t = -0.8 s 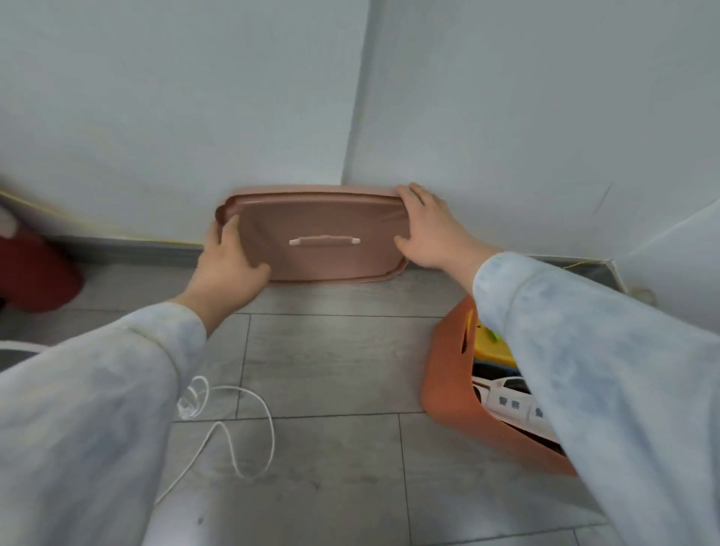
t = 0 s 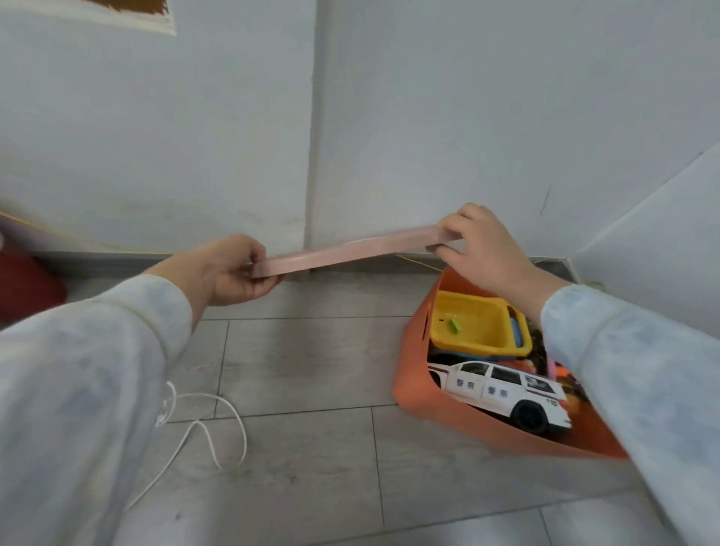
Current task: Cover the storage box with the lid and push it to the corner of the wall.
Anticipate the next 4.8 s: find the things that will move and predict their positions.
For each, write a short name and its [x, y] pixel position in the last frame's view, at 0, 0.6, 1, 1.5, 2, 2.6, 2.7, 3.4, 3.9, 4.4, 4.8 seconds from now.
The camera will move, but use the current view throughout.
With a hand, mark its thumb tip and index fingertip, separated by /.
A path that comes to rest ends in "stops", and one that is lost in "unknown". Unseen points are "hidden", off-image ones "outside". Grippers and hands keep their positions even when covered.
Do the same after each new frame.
pink plastic lid with white handle: [354, 250] [533, 332] [540, 357] [531, 352] [531, 356] [540, 365] [538, 365] [537, 362] [580, 351] [611, 351] [630, 324]
orange storage box with toys: [506, 371] [506, 371] [506, 371] [506, 371] [506, 371] [506, 371] [506, 371] [495, 380] [528, 379] [545, 377] [557, 353]
left hand: [258, 270]/[273, 268] [434, 313]/[450, 302] [440, 326]/[439, 341] [445, 302]/[443, 300] [440, 314]/[430, 303] [484, 428]/[495, 355] [471, 422]/[494, 355] [465, 416]/[487, 355] [486, 345]/[496, 308] [589, 393]/[557, 327] [605, 352]/[571, 286]
right hand: [432, 249]/[439, 238] [624, 317]/[618, 307] [641, 330]/[633, 316] [628, 337]/[629, 330] [625, 333]/[617, 333] [629, 363]/[628, 335] [630, 359]/[624, 336] [610, 346]/[630, 334] [669, 383]/[698, 394] [647, 389]/[649, 356] [649, 355]/[665, 335]

